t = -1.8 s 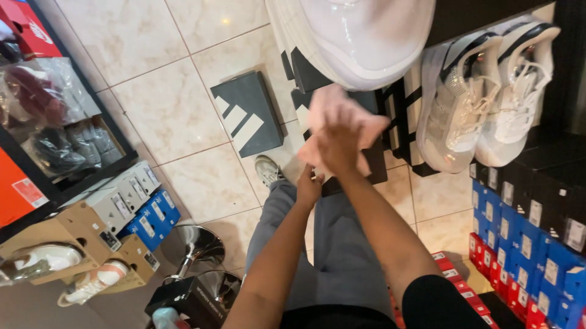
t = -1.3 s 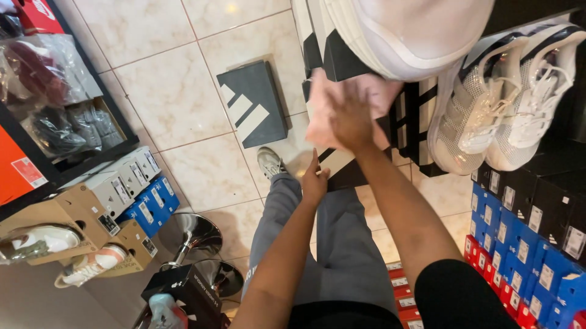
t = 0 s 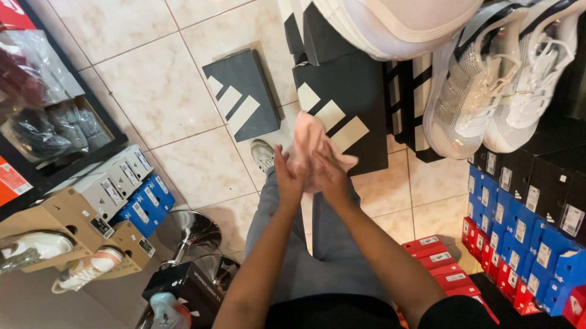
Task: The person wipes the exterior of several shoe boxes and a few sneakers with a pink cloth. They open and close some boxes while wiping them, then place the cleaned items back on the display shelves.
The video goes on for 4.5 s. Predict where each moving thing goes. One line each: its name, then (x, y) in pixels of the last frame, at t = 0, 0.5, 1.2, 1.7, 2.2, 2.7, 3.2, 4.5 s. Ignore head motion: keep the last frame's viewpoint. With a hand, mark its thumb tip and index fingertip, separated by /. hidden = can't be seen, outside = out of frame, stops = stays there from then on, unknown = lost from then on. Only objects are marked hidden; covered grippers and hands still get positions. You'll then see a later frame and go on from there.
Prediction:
pink cloth: (313, 148) (316, 153) (430, 114) (412, 63) (401, 79) (408, 89) (407, 138) (303, 160)
black shoe box with white stripes: (342, 119) (345, 119) (364, 121) (366, 112) (365, 115) (365, 116) (365, 114) (339, 118)
left hand: (305, 165)/(276, 146) (309, 141)/(313, 141) (437, 156)/(442, 133) (442, 95)/(436, 66) (421, 108)/(403, 75) (429, 120)/(424, 96) (425, 170)/(430, 149) (313, 129)/(300, 121)
right hand: (317, 165)/(314, 151) (350, 137)/(374, 111) (433, 187)/(458, 134) (443, 189)/(451, 139) (443, 190)/(454, 141) (445, 194)/(455, 142) (444, 192)/(458, 141) (345, 152)/(380, 122)

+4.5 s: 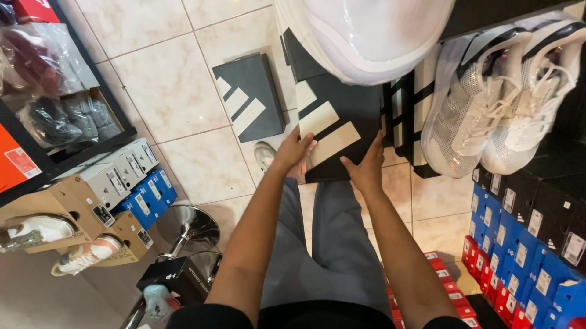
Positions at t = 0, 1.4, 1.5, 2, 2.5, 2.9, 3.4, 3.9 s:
pink cloth: (301, 164) (253, 198) (245, 217) (235, 272) (352, 320) outside (568, 205) (497, 142)
black shoe box with white stripes: (339, 126) (316, 165) (312, 177) (347, 277) (497, 298) outside outside (569, 117)
left hand: (313, 135)/(302, 126) (258, 169)/(257, 153) (248, 195)/(253, 176) (253, 248)/(261, 226) (376, 278)/(355, 297) (548, 290)/(520, 301) outside/(569, 164) (519, 116)/(496, 115)
right hand: (343, 160)/(379, 132) (362, 174)/(374, 151) (364, 195)/(376, 163) outside/(458, 305) outside outside outside (541, 139)/(528, 146)

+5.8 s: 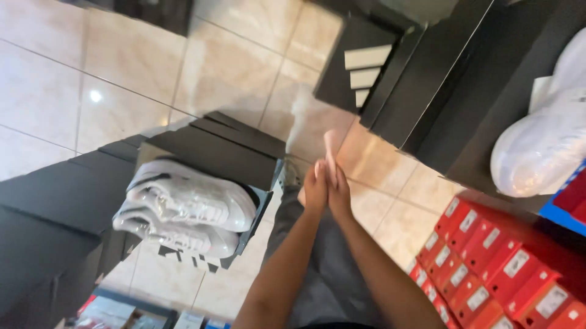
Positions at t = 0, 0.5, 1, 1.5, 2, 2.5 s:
pink cloth: (328, 166) (299, 260) (226, 304) (195, 249) (187, 245) (175, 246)
left hand: (325, 157)/(324, 155) (299, 279)/(297, 261) outside/(220, 328) (195, 283)/(192, 274) (177, 255)/(161, 252) (187, 267)/(172, 264)
right hand: (331, 169)/(335, 155) (307, 270)/(305, 256) (230, 313)/(232, 301) (200, 257)/(182, 251) (189, 250)/(177, 242) (155, 246)/(157, 237)

